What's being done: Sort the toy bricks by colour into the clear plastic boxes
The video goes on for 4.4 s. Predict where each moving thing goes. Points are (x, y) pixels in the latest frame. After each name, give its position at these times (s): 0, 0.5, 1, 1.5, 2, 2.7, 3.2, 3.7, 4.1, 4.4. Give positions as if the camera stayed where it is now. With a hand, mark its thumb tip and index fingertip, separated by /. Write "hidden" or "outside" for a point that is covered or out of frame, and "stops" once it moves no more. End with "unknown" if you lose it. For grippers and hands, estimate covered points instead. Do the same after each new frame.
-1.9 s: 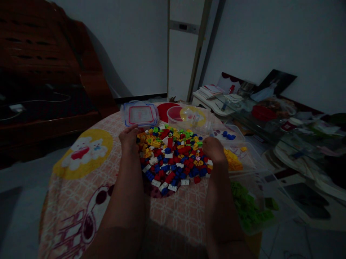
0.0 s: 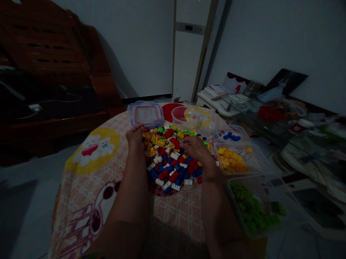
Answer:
blue toy brick: (183, 145) (231, 134) hidden hidden hidden hidden hidden hidden hidden hidden
blue toy brick: hidden hidden hidden hidden (188, 149) (204, 139) (229, 134) hidden hidden hidden
right hand: (181, 145)/(180, 147) (227, 134)/(234, 130) (210, 137)/(208, 135) (191, 150)/(186, 146) (190, 151)/(186, 149) (204, 139)/(204, 138) (224, 135)/(228, 130) (192, 146)/(189, 147) (184, 151)/(182, 152) (194, 142)/(194, 140)

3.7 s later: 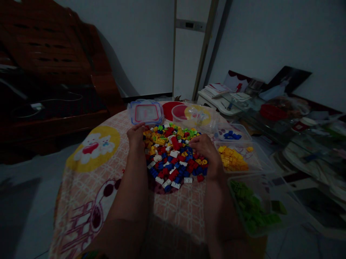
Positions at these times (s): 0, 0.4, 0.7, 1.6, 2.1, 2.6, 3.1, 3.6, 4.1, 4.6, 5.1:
left hand: (145, 128)/(144, 123) (145, 128)/(144, 123) (145, 128)/(144, 123) (145, 128)/(144, 123) (145, 128)/(145, 123) (145, 128)/(145, 124) (145, 128)/(145, 124) (140, 127)/(139, 123) (137, 127)/(136, 123) stops
right hand: (192, 144)/(190, 146) (184, 150)/(182, 151) (194, 140)/(194, 139) (201, 138)/(200, 139) (193, 150)/(191, 150) (196, 139)/(195, 139) (226, 134)/(233, 130) (157, 167)/(150, 163) (156, 164)/(153, 164) (190, 146)/(184, 144) (150, 177)/(147, 178)

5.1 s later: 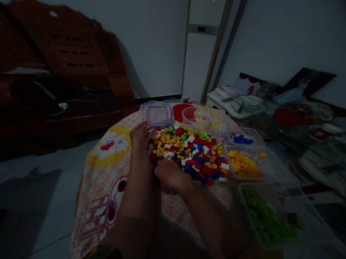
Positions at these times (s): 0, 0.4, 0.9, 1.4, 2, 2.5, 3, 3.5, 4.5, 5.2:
blue toy brick: hidden hidden (202, 146) (203, 146) (234, 131) hidden hidden hidden hidden hidden
blue toy brick: hidden hidden hidden hidden hidden hidden hidden (194, 150) (245, 138) hidden
right hand: (160, 176)/(157, 177) (183, 154)/(180, 155) (205, 143)/(204, 144) (205, 146)/(205, 149) (235, 136)/(236, 134) (219, 135)/(216, 135) (197, 149)/(192, 148) (194, 150)/(193, 149) (238, 135)/(245, 134) (182, 148)/(181, 149)

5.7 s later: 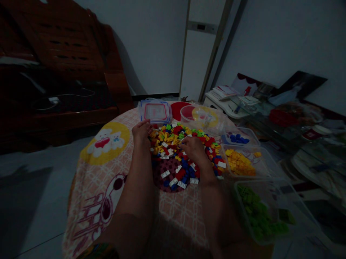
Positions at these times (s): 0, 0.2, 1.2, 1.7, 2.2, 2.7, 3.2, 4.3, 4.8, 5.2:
round blue toy piece: hidden hidden hidden hidden hidden (208, 180) (202, 184) stops
right hand: (180, 146)/(181, 146) (195, 136)/(195, 136) (239, 135)/(241, 127) (251, 134)/(254, 124) (248, 132)/(249, 124) (244, 133)/(245, 125) (240, 132)/(240, 125) (213, 141)/(213, 139) (226, 136)/(226, 131) (202, 139)/(200, 137)

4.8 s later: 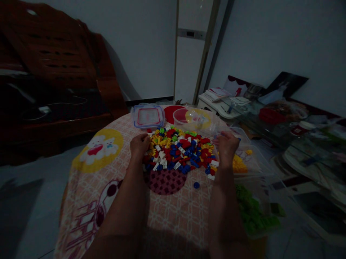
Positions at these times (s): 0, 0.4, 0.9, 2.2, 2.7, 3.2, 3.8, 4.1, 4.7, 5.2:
blue toy brick: hidden hidden hidden hidden hidden hidden hidden hidden (201, 146) (224, 133)
right hand: (218, 136)/(217, 131) (195, 141)/(193, 139) (195, 142)/(195, 139) (245, 110)/(240, 110) (229, 137)/(231, 133) (227, 136)/(231, 138) (214, 133)/(212, 136) (201, 149)/(199, 151) (204, 144)/(201, 147) (221, 132)/(224, 129)

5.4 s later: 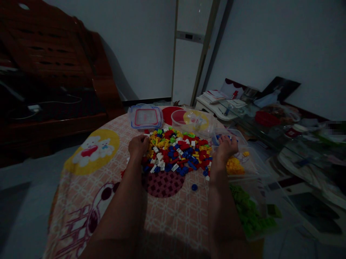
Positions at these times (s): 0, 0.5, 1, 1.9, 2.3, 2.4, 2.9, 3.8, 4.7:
blue toy brick: hidden (191, 150) (191, 149) (221, 135) hidden hidden hidden hidden hidden
blue toy brick: hidden hidden hidden hidden hidden hidden (188, 147) (220, 136) hidden
right hand: (223, 138)/(232, 132) (193, 148)/(192, 149) (190, 150)/(193, 152) (217, 136)/(222, 136) (204, 136)/(205, 135) (198, 138)/(198, 138) (188, 152)/(184, 148) (216, 136)/(220, 133) (197, 153)/(196, 153)

